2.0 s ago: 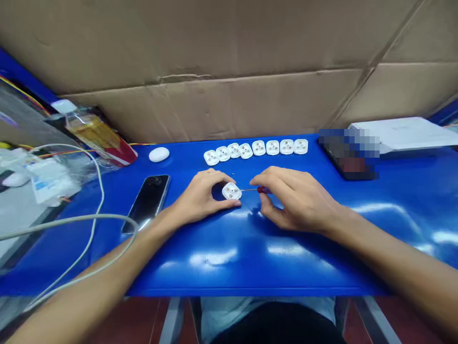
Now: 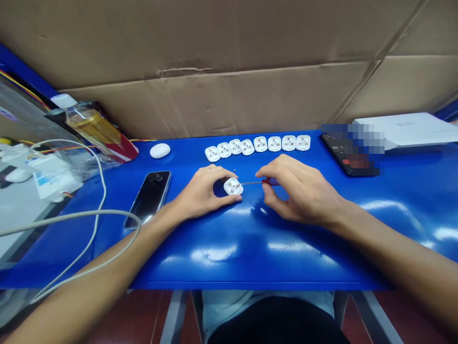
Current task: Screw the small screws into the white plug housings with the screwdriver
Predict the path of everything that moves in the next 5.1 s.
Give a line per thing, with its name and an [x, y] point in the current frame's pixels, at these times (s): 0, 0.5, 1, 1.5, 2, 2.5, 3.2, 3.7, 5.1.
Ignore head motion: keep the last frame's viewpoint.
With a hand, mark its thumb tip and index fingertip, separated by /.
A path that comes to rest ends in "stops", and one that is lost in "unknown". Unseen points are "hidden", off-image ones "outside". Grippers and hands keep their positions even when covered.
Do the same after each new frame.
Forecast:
small red-handled screwdriver: [264, 182] [262, 167] [262, 167] [264, 179] [260, 189] [260, 194] [261, 194] [259, 192] [256, 190]
left hand: [243, 198]/[240, 181] [237, 181]/[241, 175] [239, 180]/[245, 169] [239, 205]/[243, 177] [238, 201]/[242, 178] stops
right hand: [268, 184]/[255, 180] [262, 172]/[256, 167] [263, 171]/[255, 166] [268, 180]/[261, 178] [264, 191]/[256, 190] [259, 196]/[253, 189] [261, 197]/[248, 195] [262, 195]/[249, 192] [260, 195]/[254, 195]

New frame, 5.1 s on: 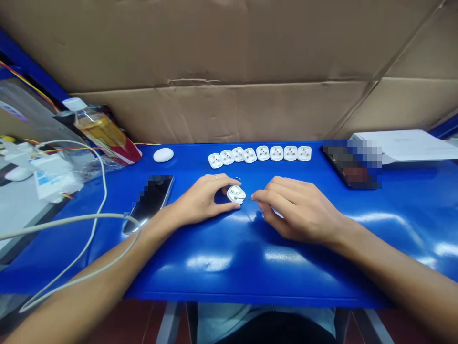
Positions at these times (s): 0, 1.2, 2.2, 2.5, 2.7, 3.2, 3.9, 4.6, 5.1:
right hand: [264, 204]/[257, 204] [257, 206]/[253, 193] [260, 203]/[254, 199] [260, 204]/[254, 197] [264, 203]/[250, 184] [261, 201]/[249, 187] [263, 200]/[250, 188] [258, 200]/[254, 193] [262, 200]/[254, 200]

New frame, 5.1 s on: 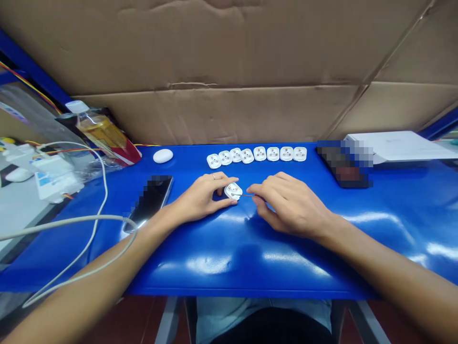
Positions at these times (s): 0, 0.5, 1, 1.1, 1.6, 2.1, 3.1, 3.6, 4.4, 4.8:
small red-handled screwdriver: [258, 196] [257, 196] [258, 196] [257, 197] [257, 196] [263, 175] stops
white plug housing: [233, 191] [233, 191] [233, 191] [232, 192] [233, 192] [236, 189] [239, 189] [239, 188] [207, 173] [201, 169]
left hand: [238, 202]/[242, 182] [238, 201]/[242, 182] [238, 201]/[242, 183] [237, 201]/[241, 183] [238, 202]/[242, 182] [239, 196]/[240, 176] [241, 189]/[246, 177] [241, 191]/[235, 185] [202, 169]/[204, 168] [196, 164]/[197, 163]
right hand: [258, 198]/[251, 198] [260, 199]/[250, 197] [256, 201]/[249, 193] [254, 200]/[252, 194] [257, 199]/[253, 199] [264, 179]/[259, 176] [261, 181]/[255, 177] [264, 178]/[257, 172] stops

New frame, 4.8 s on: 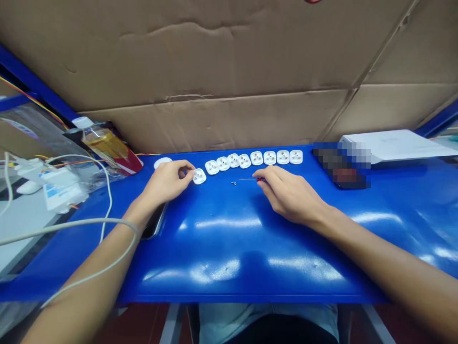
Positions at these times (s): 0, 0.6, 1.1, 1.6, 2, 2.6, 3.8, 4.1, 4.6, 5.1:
small red-handled screwdriver: [259, 179] [258, 179] [257, 179] [257, 179] [257, 180] [252, 188] [256, 194] stops
white plug housing: [212, 167] [212, 167] [212, 167] [210, 175] [211, 177] [227, 194] [229, 198] stops
left hand: [195, 171]/[196, 170] [203, 174]/[200, 163] [212, 179]/[213, 159] [215, 180]/[215, 175] [216, 182]/[216, 171] [231, 203]/[234, 186] [237, 210]/[232, 193] [238, 210]/[233, 194] [241, 210]/[235, 195] [241, 210]/[236, 194]
right hand: [260, 184]/[255, 179] [261, 185]/[253, 180] [259, 186]/[253, 179] [260, 185]/[252, 180] [259, 185]/[252, 181] [255, 195]/[248, 192] [255, 196]/[251, 189] [255, 200]/[247, 194] [257, 198]/[247, 191] [259, 202]/[249, 196]

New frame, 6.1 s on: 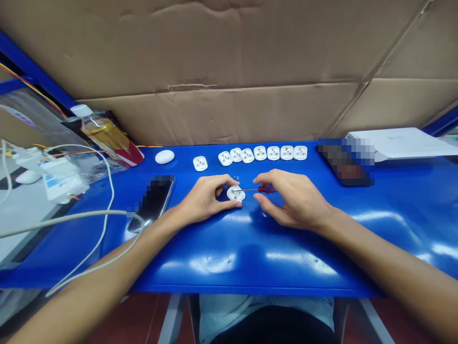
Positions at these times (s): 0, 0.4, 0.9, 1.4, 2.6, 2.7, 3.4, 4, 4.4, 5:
small red-handled screwdriver: [261, 189] [261, 189] [261, 189] [259, 191] [259, 191] [260, 190] [260, 184] [260, 181] [264, 182] [265, 170]
left hand: [244, 204]/[239, 188] [244, 203]/[239, 188] [244, 203]/[240, 187] [244, 202]/[238, 188] [243, 203]/[239, 187] [243, 202]/[238, 187] [243, 197]/[239, 183] [242, 199]/[238, 182] [243, 200]/[241, 181] [238, 181]/[245, 179]
right hand: [258, 195]/[254, 185] [262, 196]/[253, 191] [262, 192]/[253, 187] [261, 196]/[248, 187] [261, 197]/[250, 188] [256, 195]/[251, 184] [258, 188]/[251, 183] [260, 184]/[257, 179] [264, 184]/[257, 179] [267, 174]/[260, 163]

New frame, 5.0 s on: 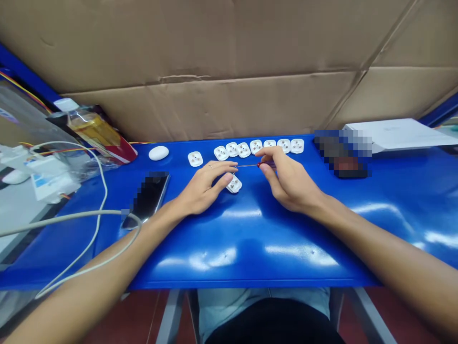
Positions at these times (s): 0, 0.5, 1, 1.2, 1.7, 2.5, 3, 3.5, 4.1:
small red-handled screwdriver: [260, 164] [262, 164] [264, 175] [264, 175] [263, 176] [259, 179] stops
left hand: [233, 175]/[241, 173] [235, 178]/[242, 173] [237, 195]/[239, 175] stops
right hand: [262, 168]/[255, 157] [265, 166]/[258, 155] [265, 175]/[259, 165] [266, 176]/[260, 165] [266, 180]/[256, 170] [262, 182]/[250, 177] [258, 182]/[248, 177] [259, 178]/[253, 176] [256, 180]/[253, 176]

